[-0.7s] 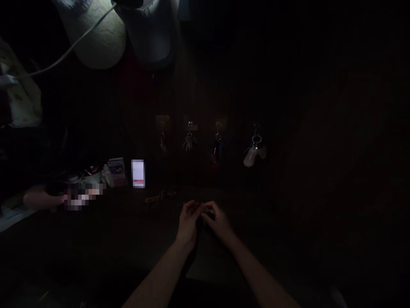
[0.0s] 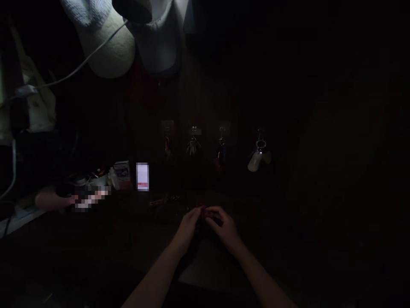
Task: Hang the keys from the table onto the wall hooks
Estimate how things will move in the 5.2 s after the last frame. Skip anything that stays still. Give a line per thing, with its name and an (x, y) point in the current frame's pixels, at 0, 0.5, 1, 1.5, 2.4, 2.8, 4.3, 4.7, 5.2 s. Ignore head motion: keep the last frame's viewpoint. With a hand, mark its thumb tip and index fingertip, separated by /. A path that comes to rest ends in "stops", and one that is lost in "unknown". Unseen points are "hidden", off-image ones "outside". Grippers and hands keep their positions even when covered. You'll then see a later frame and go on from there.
silver keys on a red loop: (202, 215) (190, 205) (176, 179) (165, 156) (167, 140) (167, 143) hidden hidden hidden
brass keys on a red cord: (163, 200) hidden hidden hidden hidden hidden (165, 200) (165, 200) (182, 208)
left hand: (200, 208)/(207, 211) (190, 194)/(192, 194) (178, 169)/(178, 168) (168, 147)/(168, 147) (167, 134)/(167, 133) (165, 139)/(167, 138) (168, 204)/(165, 196) (165, 200)/(164, 203) (182, 199)/(181, 201)
right hand: (206, 219)/(205, 211) (203, 221)/(203, 214) (203, 221)/(202, 215) (204, 220)/(202, 218) (204, 219)/(202, 223) stops

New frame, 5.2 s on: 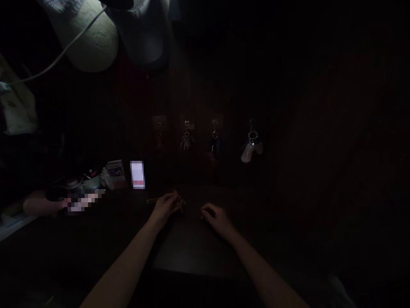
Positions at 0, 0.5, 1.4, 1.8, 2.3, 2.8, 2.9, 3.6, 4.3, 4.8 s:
brass keys on a red cord: (179, 202) (193, 206) (197, 206) (197, 210) (196, 212) (197, 211) (197, 211) (192, 206) (162, 179) (155, 152)
left hand: (179, 194)/(178, 195) (191, 205)/(189, 203) (197, 207)/(190, 199) (197, 207)/(191, 202) (197, 207)/(191, 203) (195, 207)/(191, 203) (197, 208)/(192, 204) (182, 197)/(184, 196) (161, 161)/(161, 159) (152, 141)/(154, 135)
right hand: (202, 211)/(201, 214) (200, 216)/(201, 209) (205, 208)/(204, 205) (205, 208)/(203, 211) (200, 213)/(199, 217) (200, 213)/(200, 212) stops

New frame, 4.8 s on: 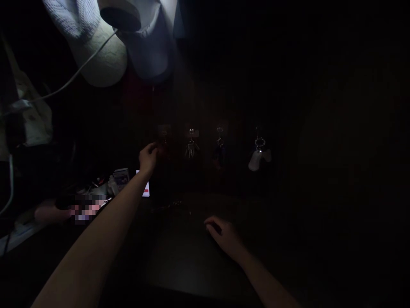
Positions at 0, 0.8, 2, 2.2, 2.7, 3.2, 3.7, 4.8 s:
brass keys on a red cord: (160, 161) (166, 151) stops
keys on a beaded chain: (169, 206) (169, 206) (169, 206) (169, 206) (173, 205) (194, 210) (208, 217) (217, 215)
left hand: (157, 149)/(159, 143) (169, 145)/(164, 143) (164, 186)/(165, 184) (168, 198)/(171, 195) (176, 212)/(178, 201) (196, 211)/(193, 206) (201, 219)/(202, 210) (190, 205)/(208, 210)
right hand: (208, 225)/(204, 225) (208, 225)/(204, 227) (208, 226)/(204, 227) (208, 225)/(204, 227) (208, 225)/(205, 227) (208, 222)/(204, 224) (211, 220)/(207, 217) (234, 200)/(232, 204)

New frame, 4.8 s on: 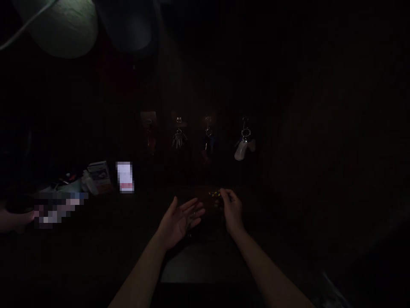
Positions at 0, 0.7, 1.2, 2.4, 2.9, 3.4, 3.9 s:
keys on a beaded chain: (206, 204) (204, 205) (201, 210) (165, 143) (154, 140) stops
left hand: (178, 197)/(197, 200) (169, 195)/(193, 195) (185, 202)/(196, 201) (157, 130)/(157, 131) (150, 129)/(151, 127) (156, 146)/(146, 127) (156, 170)/(150, 157)
right hand: (222, 189)/(219, 193) (216, 194)/(217, 194) (211, 198)/(212, 193) (197, 213)/(193, 207) (196, 213)/(193, 215) stops

